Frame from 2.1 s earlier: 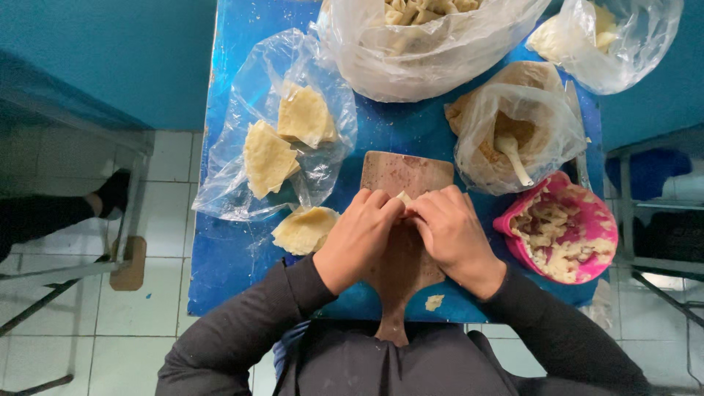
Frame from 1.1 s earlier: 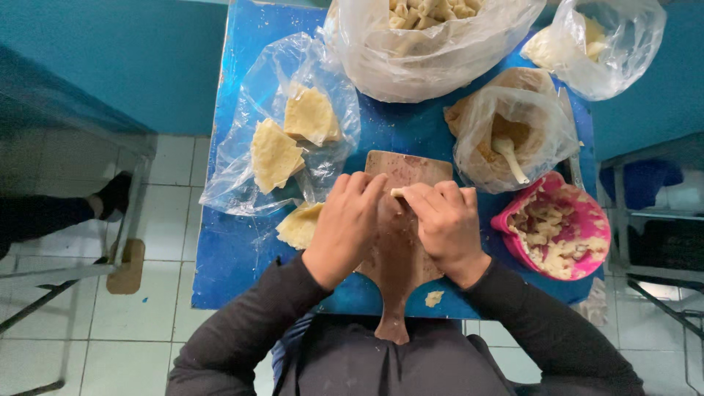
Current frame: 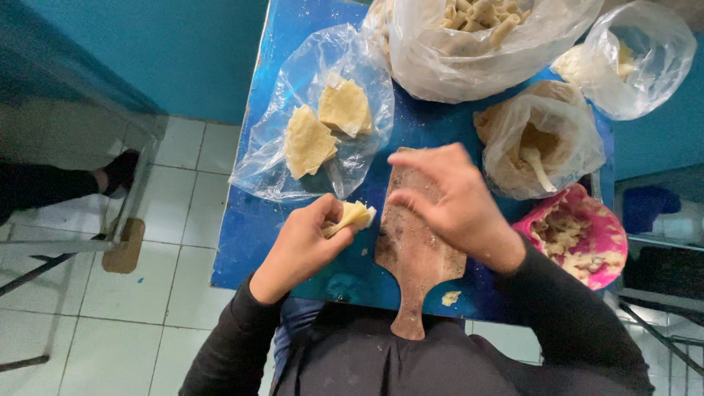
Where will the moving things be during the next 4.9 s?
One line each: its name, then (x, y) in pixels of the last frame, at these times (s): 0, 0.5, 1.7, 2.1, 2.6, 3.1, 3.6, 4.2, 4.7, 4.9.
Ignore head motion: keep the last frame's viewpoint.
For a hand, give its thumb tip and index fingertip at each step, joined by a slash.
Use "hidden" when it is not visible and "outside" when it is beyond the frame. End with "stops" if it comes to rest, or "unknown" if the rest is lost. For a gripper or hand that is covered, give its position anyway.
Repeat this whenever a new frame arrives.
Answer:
thin stack of yellow pastry wrappers: (351, 217) (390, 212) (378, 147) (411, 172) (419, 179) (398, 165) (423, 191) (393, 160) (401, 166) (398, 164)
torn pale wrapper piece: hidden (431, 227) (435, 241) stops
left hand: (351, 231)/(339, 220) (384, 205)/(390, 187) (364, 148)/(360, 124) (388, 175)/(399, 145) (396, 185)/(386, 129) (392, 174)/(362, 117) (404, 197)/(396, 134) (377, 167)/(354, 116) (383, 174)/(365, 120) (382, 173)/(364, 119)
right hand: (398, 191)/(402, 150) (436, 229)/(434, 222) (433, 197)/(430, 183) (425, 205)/(431, 187) (469, 173)/(466, 171) (418, 217)/(424, 203) (454, 184)/(451, 178) (423, 231)/(432, 206) (431, 222)/(435, 217) (436, 234)/(439, 227)

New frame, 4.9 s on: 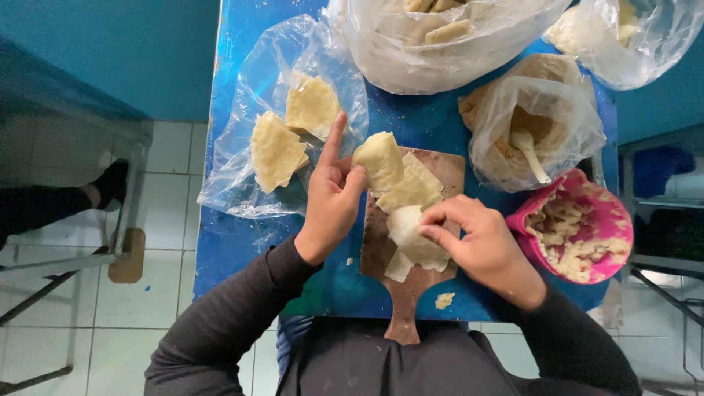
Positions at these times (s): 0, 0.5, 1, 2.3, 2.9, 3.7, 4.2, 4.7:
thin stack of yellow pastry wrappers: (378, 162) (397, 173) (404, 198) (389, 293) (370, 235) (375, 229) (382, 234) (420, 231)
torn pale wrapper piece: (409, 260) (391, 269) (397, 292) stops
left hand: (362, 173)/(338, 115) (374, 179)/(356, 117) (408, 201)/(391, 134) (371, 289)/(414, 249) (373, 233)/(349, 168) (372, 230)/(326, 168) (381, 239)/(338, 173) (403, 228)/(387, 172)
right hand: (425, 234)/(427, 225) (411, 270)/(411, 262) (426, 206)/(431, 193) (459, 195)/(457, 182) (407, 242)/(416, 214) (458, 213)/(453, 200) (421, 235)/(423, 213) (427, 234)/(436, 215)

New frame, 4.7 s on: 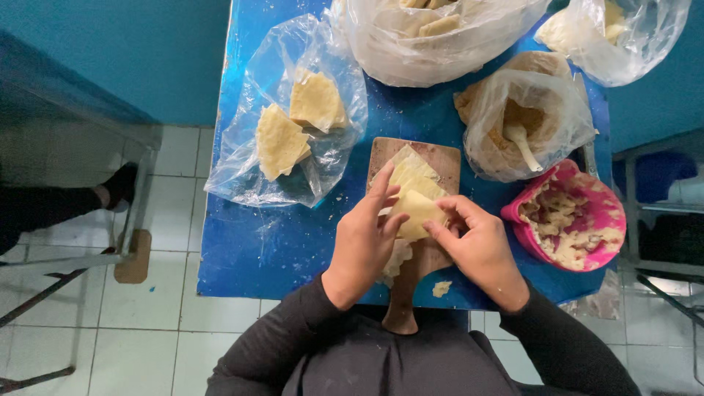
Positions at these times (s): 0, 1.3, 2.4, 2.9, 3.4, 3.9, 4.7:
left hand: (402, 218)/(386, 163) (375, 260)/(397, 231) (411, 261)/(417, 227) (415, 273)/(422, 239) (423, 294)/(424, 237) (418, 296)/(415, 232) (399, 258)/(401, 231)
right hand: (426, 226)/(434, 207) (581, 258)/(576, 234) (551, 292)/(557, 245) (551, 283)/(561, 263) (555, 285)/(568, 267) (562, 288)/(582, 271) (471, 225)/(436, 193)

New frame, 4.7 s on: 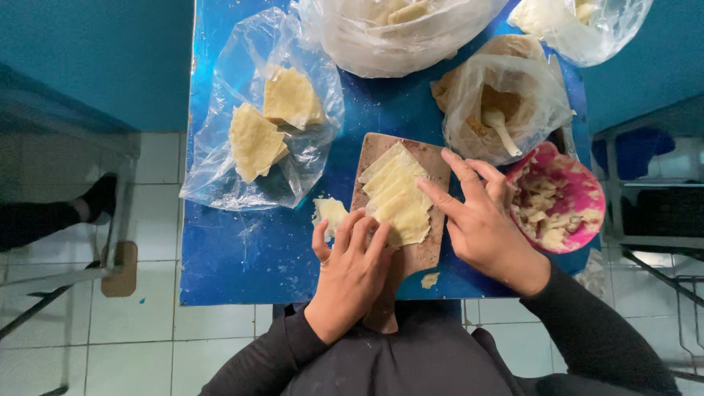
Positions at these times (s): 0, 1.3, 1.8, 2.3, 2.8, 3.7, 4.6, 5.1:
left hand: (386, 251)/(386, 225) (391, 240)/(382, 197) (394, 236)/(381, 195) (370, 225)/(368, 197) (378, 238)/(377, 208) (383, 248)/(399, 231) (395, 238)/(393, 230) (376, 246)/(393, 231)
right hand: (455, 214)/(418, 184) (431, 162)/(410, 137) (476, 182)/(426, 153) (420, 158)/(423, 154) (421, 225)/(407, 213) (450, 248)/(408, 225) (535, 267)/(549, 250) (492, 216)/(458, 189)

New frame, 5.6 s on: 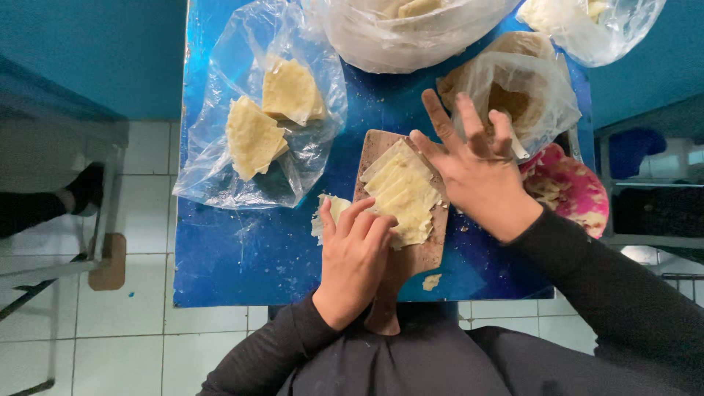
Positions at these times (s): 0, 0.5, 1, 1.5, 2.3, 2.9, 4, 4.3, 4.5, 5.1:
white plastic spoon: (508, 131) (508, 131) (508, 131) (508, 131) (508, 131) (509, 122) (511, 115) (533, 112) (511, 147) (422, 228)
left hand: (389, 234)/(393, 223) (389, 234)/(391, 226) (388, 233)/(390, 223) (384, 233)/(386, 226) (384, 230)/(379, 208) (377, 227)/(383, 224) (381, 219)/(378, 208) (384, 218)/(383, 212) (386, 220)/(387, 208) (380, 221)/(385, 195)
right hand: (440, 157)/(414, 139) (431, 171)/(398, 147) (447, 222)/(401, 201) (450, 240)/(421, 214) (451, 231)/(424, 203) (506, 141)/(501, 126) (544, 104)/(537, 107) (580, 108)/(569, 112) (564, 144)/(551, 145) (454, 261)/(443, 247)

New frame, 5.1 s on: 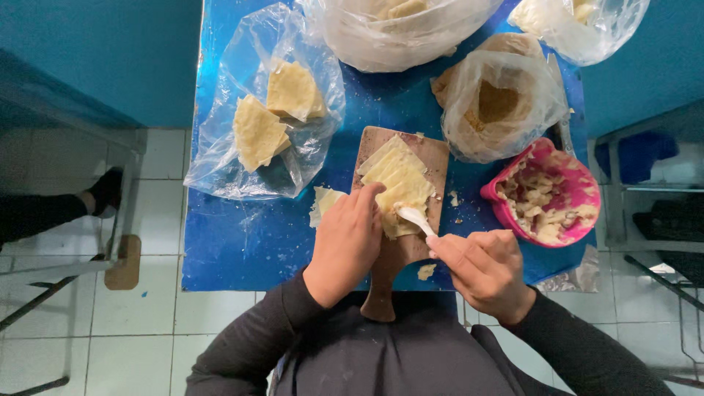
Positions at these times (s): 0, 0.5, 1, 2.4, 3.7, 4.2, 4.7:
white plastic spoon: (416, 218) (484, 112) (482, 130) stops
left hand: (377, 213)/(381, 187) (391, 215)/(402, 185) (391, 219)/(403, 193) (392, 232)/(398, 219) (389, 214)/(389, 209) (385, 220)/(394, 210) (384, 221)/(396, 201)
right hand: (449, 252)/(437, 237) (496, 140)/(498, 121) (424, 224)/(433, 222) (417, 235)/(414, 220) (415, 221)/(415, 213) (414, 224)/(408, 207) (416, 210)/(406, 198)

